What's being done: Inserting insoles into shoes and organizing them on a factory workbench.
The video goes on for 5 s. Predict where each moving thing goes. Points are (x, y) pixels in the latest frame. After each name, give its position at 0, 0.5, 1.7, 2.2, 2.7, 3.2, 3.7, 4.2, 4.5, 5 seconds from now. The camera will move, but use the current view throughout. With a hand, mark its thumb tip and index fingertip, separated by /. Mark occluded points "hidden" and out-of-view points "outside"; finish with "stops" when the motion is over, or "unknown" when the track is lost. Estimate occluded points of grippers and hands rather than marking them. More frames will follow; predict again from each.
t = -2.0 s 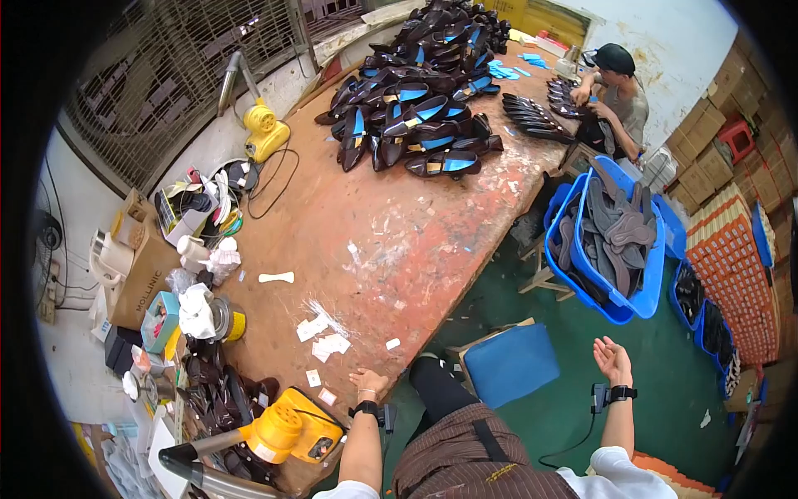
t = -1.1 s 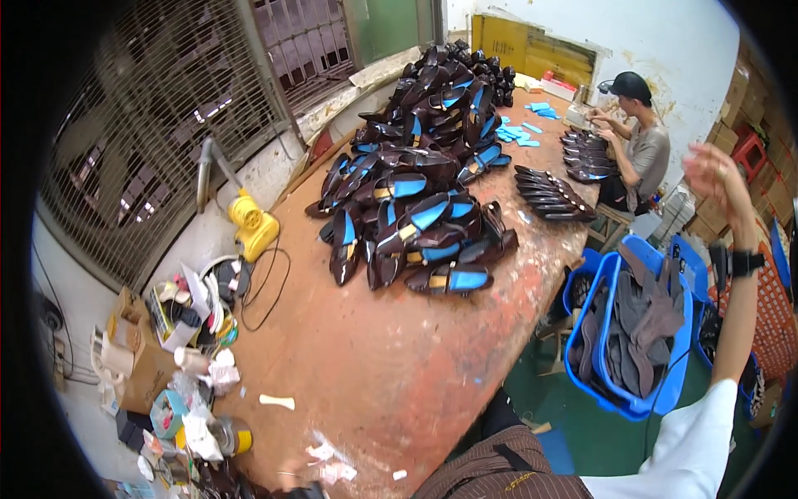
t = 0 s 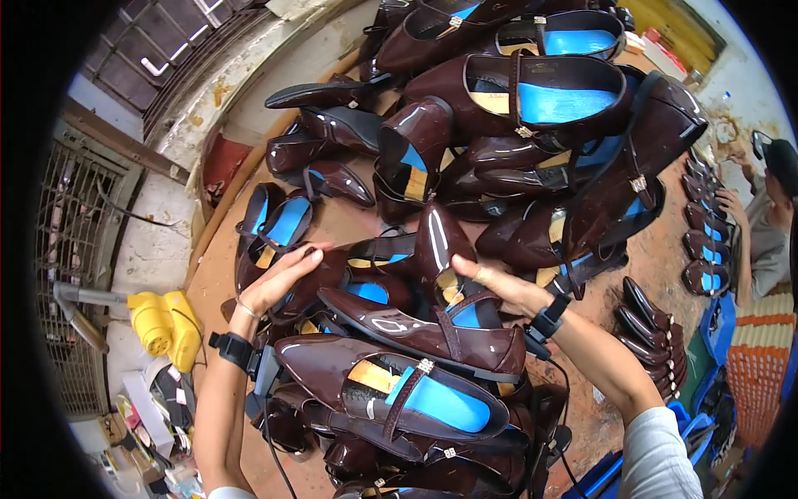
bunch of glossy brown shoes: (405, 362) (372, 437) hidden hidden hidden outside stops
bunch of glossy brown shoes: (524, 131) (524, 131) (533, 147) (502, 170) (486, 190) (369, 306) (371, 396) (390, 376) stops
bunch of glossy brown shoes: hidden hidden hidden hidden hidden (541, 100) (541, 100) (509, 121) (504, 124) (527, 180)
left hand: (320, 257)/(332, 247) (280, 406)/(295, 397) (460, 171)/(453, 171) (426, 211)/(436, 198) (427, 225)/(439, 214) (315, 409)/(331, 386) outside outside outside outside
right hand: (452, 261)/(444, 285) (372, 454)/(359, 394) (639, 159)/(618, 157) (581, 105)/(581, 90) (586, 117)/(575, 127) (496, 423)/(476, 358) outside/(374, 489) (539, 118)/(535, 100) (535, 113)/(528, 103) (599, 172)/(591, 157)

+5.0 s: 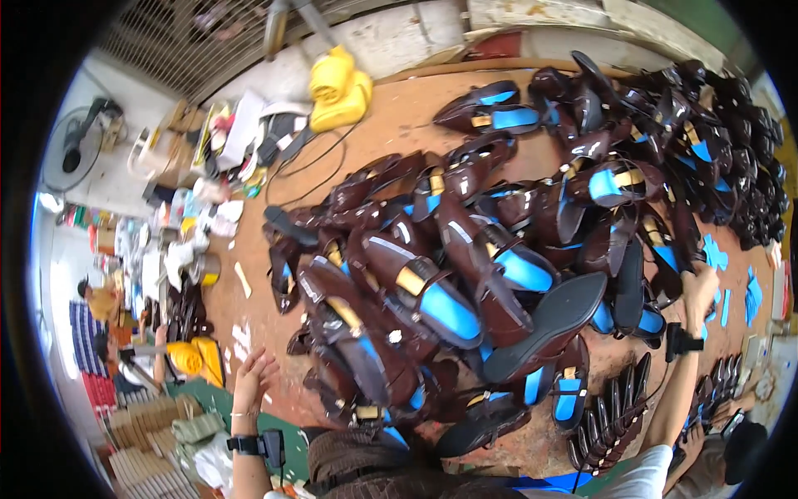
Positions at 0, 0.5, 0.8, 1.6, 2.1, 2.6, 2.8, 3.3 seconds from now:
bunch of glossy brown shoes: (648, 243) (536, 260) (526, 285) (526, 285) hidden hidden hidden hidden
left hand: (262, 359)/(262, 349) (306, 400)/(305, 389) (315, 402)/(319, 389) (382, 498)/(397, 487) outside/(486, 489) outside outside/(512, 487) outside
right hand: (689, 276)/(692, 265) (586, 328)/(602, 294) (528, 463)/(536, 444) outside outside outside stops

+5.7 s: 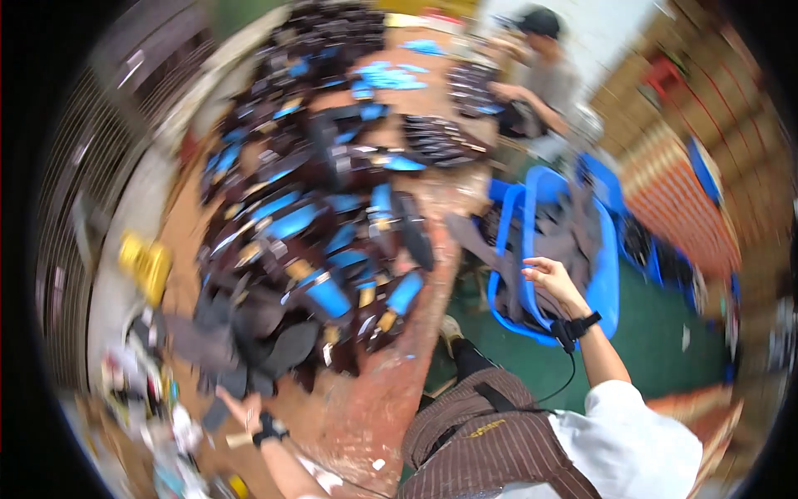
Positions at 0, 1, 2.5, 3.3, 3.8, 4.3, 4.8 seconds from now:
bunch of brown and grey insoles: (561, 237) (571, 264) (619, 244) (258, 254) (237, 335) stops
blue plastic tub: (571, 249) (571, 249) (571, 249) (571, 249) (571, 249) (571, 249) (581, 274)
left hand: (214, 399)/(233, 385) (506, 239)/(484, 228) (612, 247)/(596, 235) (268, 359)/(232, 308) (221, 355)/(223, 350) (220, 355)/(211, 370) (274, 355)/(258, 363)
right hand: (525, 273)/(523, 264) (605, 272)/(601, 292) (634, 276)/(642, 278) (397, 217)/(384, 143) (283, 294)/(280, 246) (584, 348)/(572, 362) (587, 336)/(586, 333)

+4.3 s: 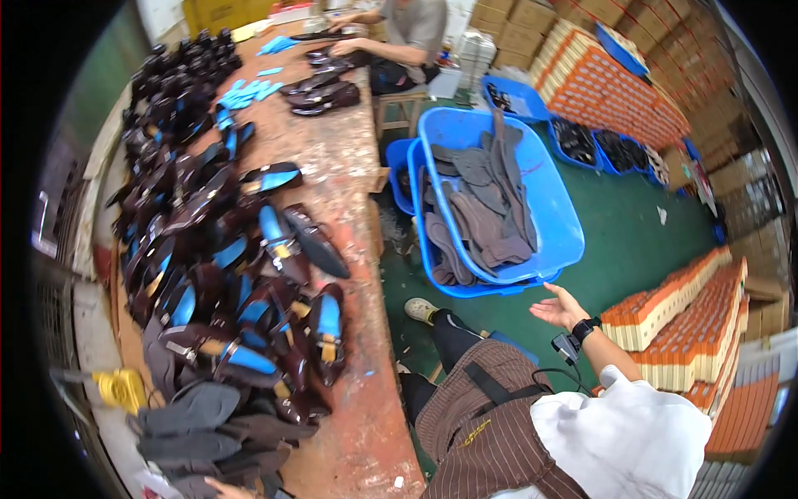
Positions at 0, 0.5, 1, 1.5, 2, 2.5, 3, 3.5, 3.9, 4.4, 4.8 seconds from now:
bunch of brown and grey insoles: hidden hidden (477, 222) (477, 222) (477, 222) (477, 222) (476, 225) (468, 224) (467, 215) (465, 209) (487, 203)
blue plastic tub: (499, 197) (503, 206) (597, 222) (607, 259) (543, 319) (529, 316) stops
left hand: (214, 466)/(218, 480) (249, 444)/(245, 456) (291, 440)/(276, 461) (319, 409)/(292, 421) (347, 411)/(320, 419) (362, 412)/(335, 419) (382, 408)/(353, 412) (388, 407)/(359, 413) (395, 401)/(364, 408) (399, 403)/(372, 406) (391, 417)/(371, 412)
right hand: (542, 282)/(538, 299) (540, 267)/(539, 263) (633, 283)/(626, 273) (617, 304)/(613, 304) (543, 343)/(539, 342) (573, 270)/(565, 265) (503, 224)/(498, 225) (488, 221)/(483, 221) (482, 216)/(476, 217) (480, 208)/(476, 208) (509, 189)/(506, 186)

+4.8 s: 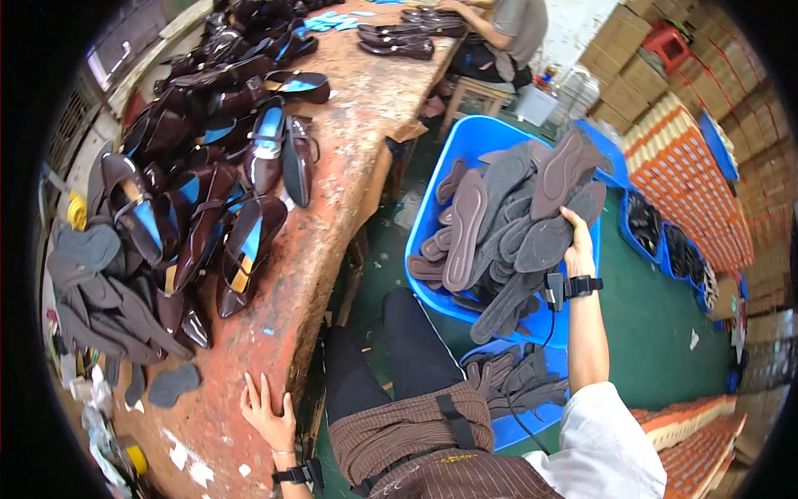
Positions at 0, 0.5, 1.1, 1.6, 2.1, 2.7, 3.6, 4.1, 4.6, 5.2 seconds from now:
bunch of brown and grey insoles: (530, 212) (566, 146) (232, 57) (231, 92) (237, 86) stops
blue plastic tub: (505, 237) (505, 237) (505, 237) (505, 237) (505, 237) (505, 237) (569, 296) (564, 375) (524, 384) (531, 349)
left hand: (283, 398)/(262, 375) (290, 396)/(266, 376) (303, 396)/(276, 380) (303, 403)/(276, 383) (299, 398)/(271, 382) (292, 397)/(266, 381) (265, 384)/(243, 370) (263, 383)/(242, 369) (272, 392)/(252, 373) (256, 452)/(232, 450)
right hand: (564, 209)/(561, 207) (632, 138)/(627, 132) (245, 18)/(259, 22) (257, 89)/(282, 75) (406, 229)/(389, 201) (408, 275)/(399, 277) (556, 378)/(556, 376) (536, 413)/(537, 415) (484, 410)/(482, 410) (515, 327)/(510, 328)

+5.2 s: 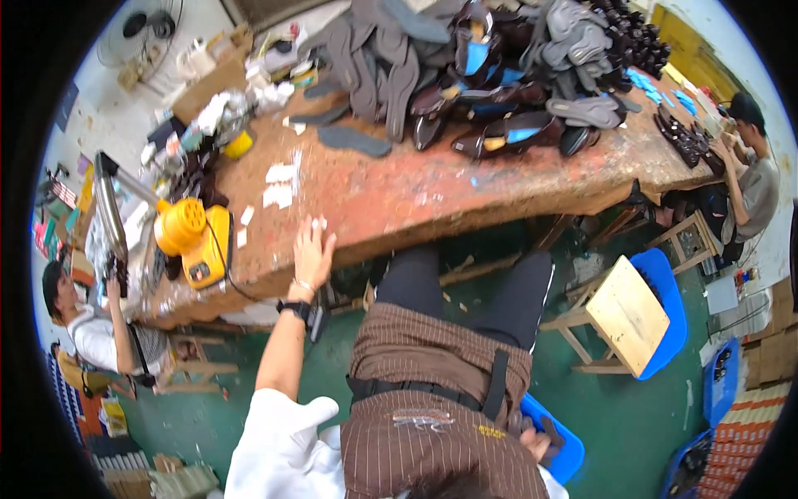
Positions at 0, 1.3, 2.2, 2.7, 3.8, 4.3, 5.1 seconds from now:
stool with blue seat: hidden (479, 339) (451, 288) hidden hidden hidden hidden
glossy brown strap shoe: (509, 137) (509, 137) (509, 137) (515, 143) (410, 184) (387, 212) (362, 204)
brown insole with gold logo: hidden hidden hidden hidden (572, 86) (463, 170) (403, 205)
left hand: (336, 237)/(323, 215) (317, 264)/(306, 249) (319, 250)/(307, 232) (230, 179)/(249, 133) (415, 247)/(413, 237) (350, 249)/(348, 227) (377, 243)/(305, 205)
right hand: (563, 410)/(560, 408) (467, 318)/(460, 320) (468, 303)/(468, 303) (544, 158)/(539, 151) (568, 108)/(575, 93) (458, 188)/(449, 167) (378, 229)/(370, 224)

